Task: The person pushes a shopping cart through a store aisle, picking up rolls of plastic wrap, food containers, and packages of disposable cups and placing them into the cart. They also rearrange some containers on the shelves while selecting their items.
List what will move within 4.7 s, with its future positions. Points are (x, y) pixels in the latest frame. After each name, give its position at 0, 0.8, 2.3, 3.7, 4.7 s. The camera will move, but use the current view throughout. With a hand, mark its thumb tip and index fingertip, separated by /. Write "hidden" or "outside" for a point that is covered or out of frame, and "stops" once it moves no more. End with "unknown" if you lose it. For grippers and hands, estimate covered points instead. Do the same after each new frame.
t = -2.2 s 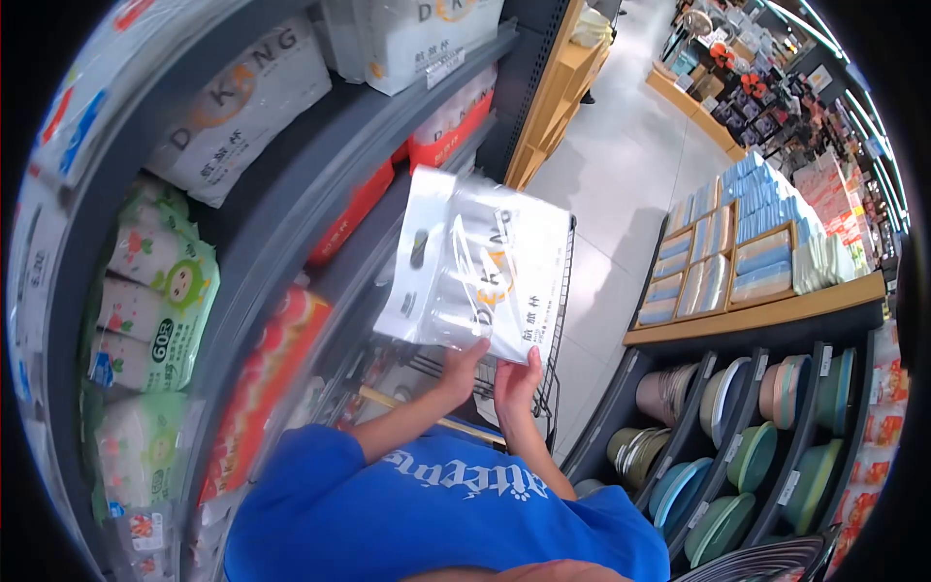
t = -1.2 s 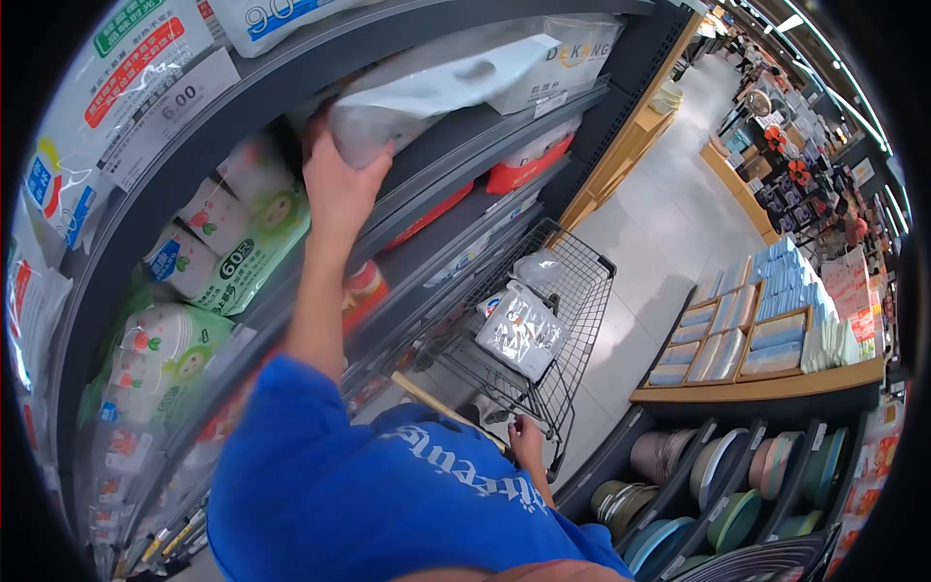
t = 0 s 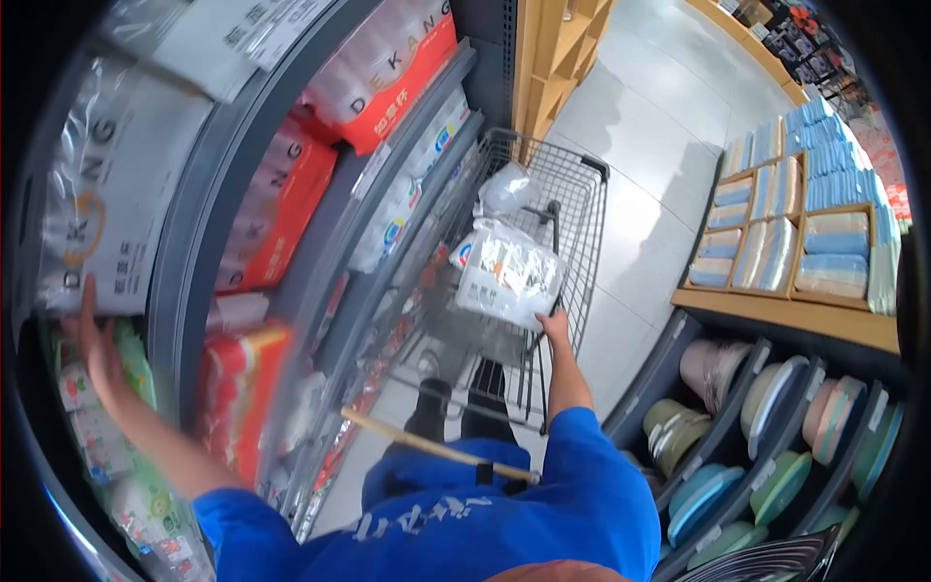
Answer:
white DEKANG pack of clear cups: (509, 276) (496, 257) (121, 217) (135, 228) (135, 228)
pack of multicolored paper cups: (465, 253) (465, 253) (465, 253) (503, 265) (449, 405)
wire shopping cart: (502, 284) (502, 284) (502, 284) (504, 264) (498, 288)
left hand: (89, 282)/(68, 283) (84, 289)/(70, 285) (97, 326)/(74, 335) (382, 404)/(384, 400) (387, 441)/(370, 398)
right hand: (534, 312)/(547, 305) (501, 276)/(529, 265) (468, 408)/(480, 378) (513, 283)/(518, 282) (500, 445)/(510, 408)

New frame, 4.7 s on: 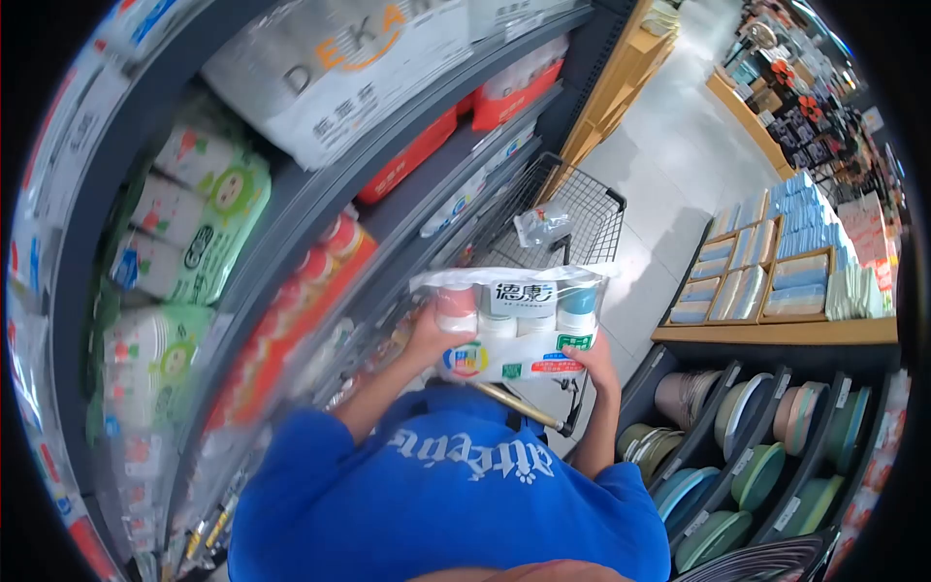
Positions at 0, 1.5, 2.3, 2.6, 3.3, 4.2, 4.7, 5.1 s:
small pack of clear plastic bowls: (543, 226) (543, 226) (547, 233) (525, 254) (514, 339) (322, 436) (302, 461) (278, 445)
wire shopping cart: (553, 255) (553, 255) (545, 236) (552, 235) (523, 297) (493, 396) (481, 446) (480, 452)
left hand: (470, 337)/(459, 299) (352, 312)/(350, 314) (393, 324)/(388, 302) (410, 312)/(403, 285) (433, 404)/(424, 385) (287, 457)/(291, 441) (277, 480)/(282, 471) (270, 467)/(266, 458)
right hand: (563, 350)/(569, 325) (415, 275)/(415, 258) (562, 234)/(575, 231) (532, 266)/(534, 269) (532, 376)/(532, 359) (403, 499)/(411, 498) (395, 532)/(402, 534) (392, 537)/(399, 539)

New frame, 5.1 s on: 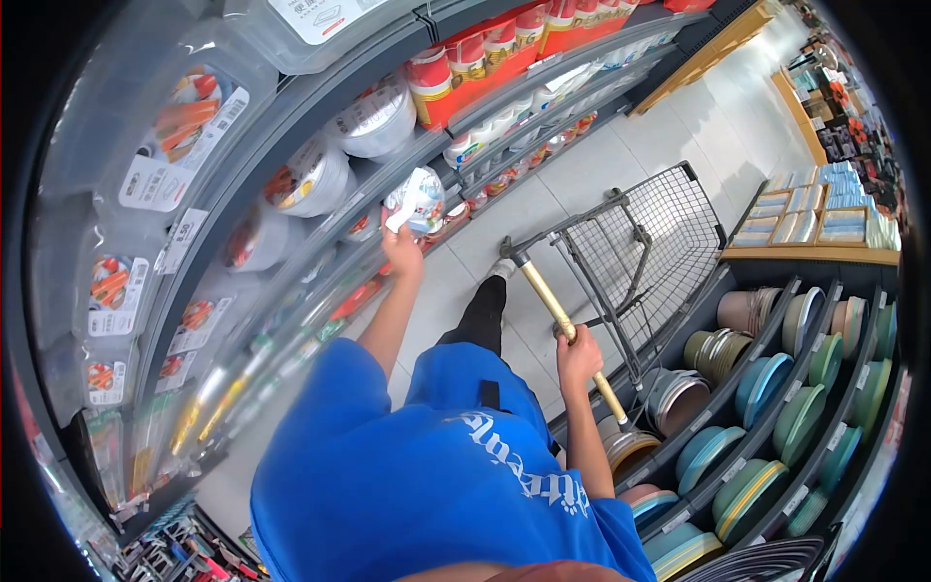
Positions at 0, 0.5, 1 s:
small pack of clear plastic bowls: (416, 202) (410, 182) (411, 185)
left hand: (402, 222)/(400, 209) (380, 185)/(378, 184) (380, 186)/(373, 194)

